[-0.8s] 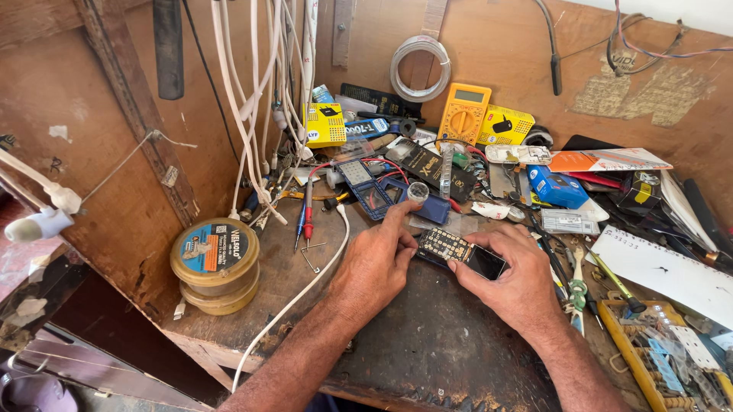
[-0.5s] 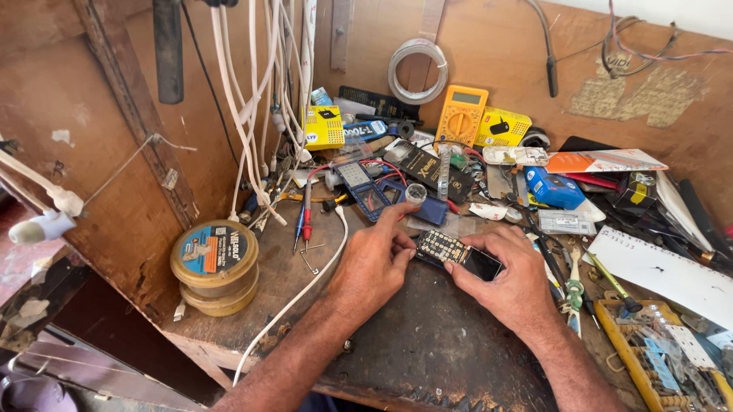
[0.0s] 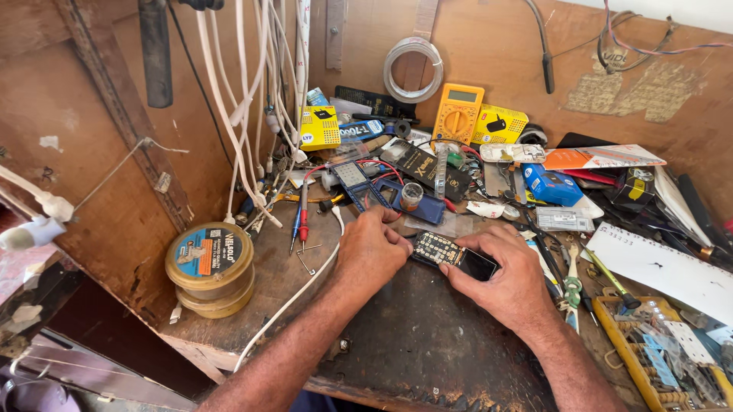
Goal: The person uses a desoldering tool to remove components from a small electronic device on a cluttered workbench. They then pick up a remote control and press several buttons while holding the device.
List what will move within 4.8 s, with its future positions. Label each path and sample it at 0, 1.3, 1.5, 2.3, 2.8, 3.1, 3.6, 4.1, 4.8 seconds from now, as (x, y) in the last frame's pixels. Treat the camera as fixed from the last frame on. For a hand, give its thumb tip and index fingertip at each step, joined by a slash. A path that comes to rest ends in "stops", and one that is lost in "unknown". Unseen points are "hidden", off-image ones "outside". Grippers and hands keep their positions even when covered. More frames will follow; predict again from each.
black keypad phone with exposed circuit board: (454, 256) (455, 258) (455, 258) (456, 259) (462, 256) (467, 258) (470, 255) (471, 254) (479, 254)
left hand: (406, 246)/(394, 221) (409, 250)/(390, 223) (409, 250)/(390, 224) (408, 247)/(393, 223) (421, 269)/(427, 209) (432, 275)/(435, 210) (413, 252)/(421, 206) (423, 244)/(422, 206) (440, 269)/(436, 200)
right hand: (448, 271)/(460, 246) (449, 273)/(461, 248) (449, 273)/(461, 249) (450, 273)/(469, 255) (457, 269)/(468, 241) (461, 271)/(471, 244) (462, 272)/(471, 244) (464, 269)/(474, 240) (472, 266)/(481, 239)

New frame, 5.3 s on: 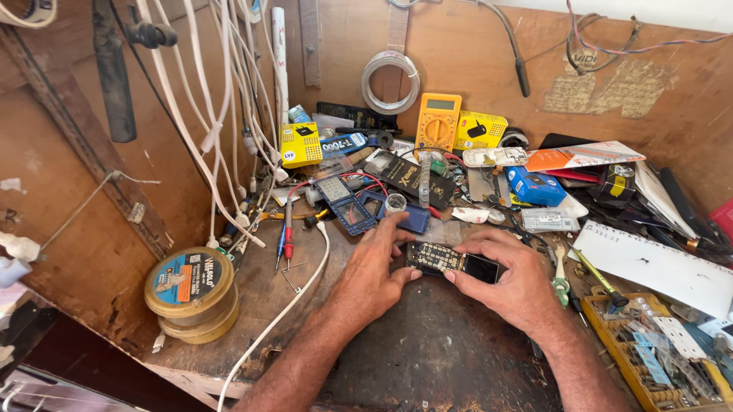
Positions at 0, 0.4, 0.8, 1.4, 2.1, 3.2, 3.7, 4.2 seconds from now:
left hand: (417, 276)/(403, 215) (415, 276)/(399, 216) (415, 277)/(399, 218) (392, 256)/(395, 243) (401, 259)/(399, 259) stops

